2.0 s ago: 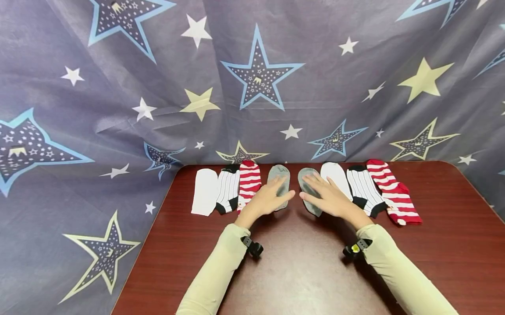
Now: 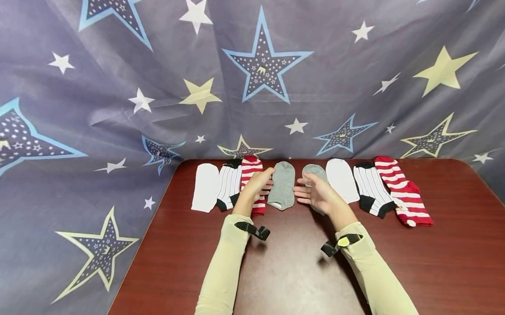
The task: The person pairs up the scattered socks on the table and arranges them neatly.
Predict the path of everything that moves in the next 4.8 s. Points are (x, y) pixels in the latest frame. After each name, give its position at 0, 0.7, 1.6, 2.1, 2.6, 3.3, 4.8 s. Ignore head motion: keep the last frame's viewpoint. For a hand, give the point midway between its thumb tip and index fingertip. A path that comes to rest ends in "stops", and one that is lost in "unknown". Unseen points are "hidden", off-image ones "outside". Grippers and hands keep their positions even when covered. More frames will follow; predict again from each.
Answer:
grey ankle sock: (282, 186) (282, 187) (286, 190) (289, 188) (292, 190) (292, 184) (286, 169)
left hand: (267, 173) (272, 177) (278, 180) (279, 177) (288, 180) (287, 170) (262, 160)
right hand: (294, 177) (292, 176) (291, 179) (290, 181) (292, 180) (288, 186) (301, 169)

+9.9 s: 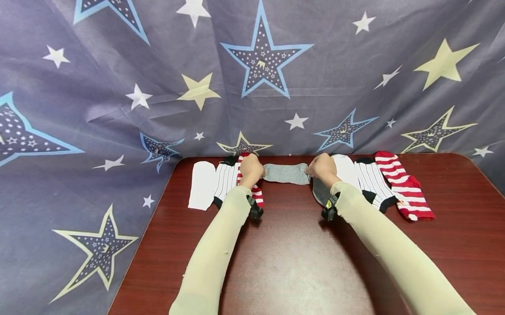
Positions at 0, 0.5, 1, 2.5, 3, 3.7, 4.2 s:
grey ankle sock: (319, 188) (319, 188) (319, 188) (325, 180) (323, 176) (328, 173) (330, 174)
left hand: (256, 171) (255, 170) (273, 165) (307, 190) (313, 193) (320, 175) (317, 170)
right hand: (301, 171) (303, 165) (315, 163) (319, 203) (321, 196) (329, 180) (333, 177)

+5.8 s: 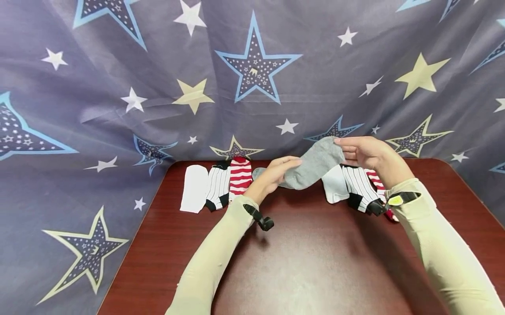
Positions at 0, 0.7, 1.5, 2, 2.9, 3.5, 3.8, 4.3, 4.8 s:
grey ankle sock: (315, 163) (306, 153) (290, 152) (285, 154) (281, 159) (281, 161) (281, 163) (280, 166) (279, 169)
left hand: (295, 162) (278, 162) (259, 146) (253, 148) (249, 153) (252, 154) (252, 154) (253, 156) (255, 158)
right hand: (326, 142) (325, 139) (313, 147) (306, 150) (301, 155) (301, 156) (299, 156) (296, 158) (294, 160)

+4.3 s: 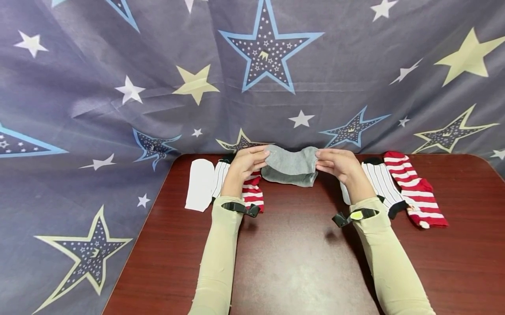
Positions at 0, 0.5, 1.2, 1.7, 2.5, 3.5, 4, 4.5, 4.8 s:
grey ankle sock: (292, 162) (290, 166) (290, 169) (290, 170) (289, 172) stops
left hand: (262, 151) (265, 153) (265, 156) (265, 157) (264, 157) (258, 164) (255, 166) (258, 168) (260, 169)
right hand: (310, 154) (308, 157) (306, 160) (306, 161) (305, 164) (307, 168) (307, 169) stops

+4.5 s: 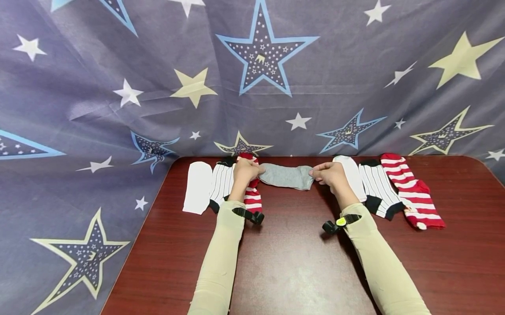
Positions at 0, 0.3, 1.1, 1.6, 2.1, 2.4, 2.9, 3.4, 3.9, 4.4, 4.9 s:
grey ankle sock: (286, 177) (287, 177) (293, 170) (294, 168) (296, 172) (295, 172) (300, 172) stops
white ankle sock: (353, 176) (353, 176) (353, 176) (353, 176) (353, 176) (353, 176) (353, 176) (353, 176) (353, 176) (353, 176) (359, 199)
left hand: (256, 170) (258, 171) (263, 165) (264, 162) (265, 167) (265, 167) (264, 160) (290, 163) (321, 178) (326, 177) (328, 180)
right hand: (304, 172) (304, 175) (311, 166) (314, 161) (315, 164) (315, 165) (321, 155) (347, 148) (351, 163) (353, 168) (350, 170)

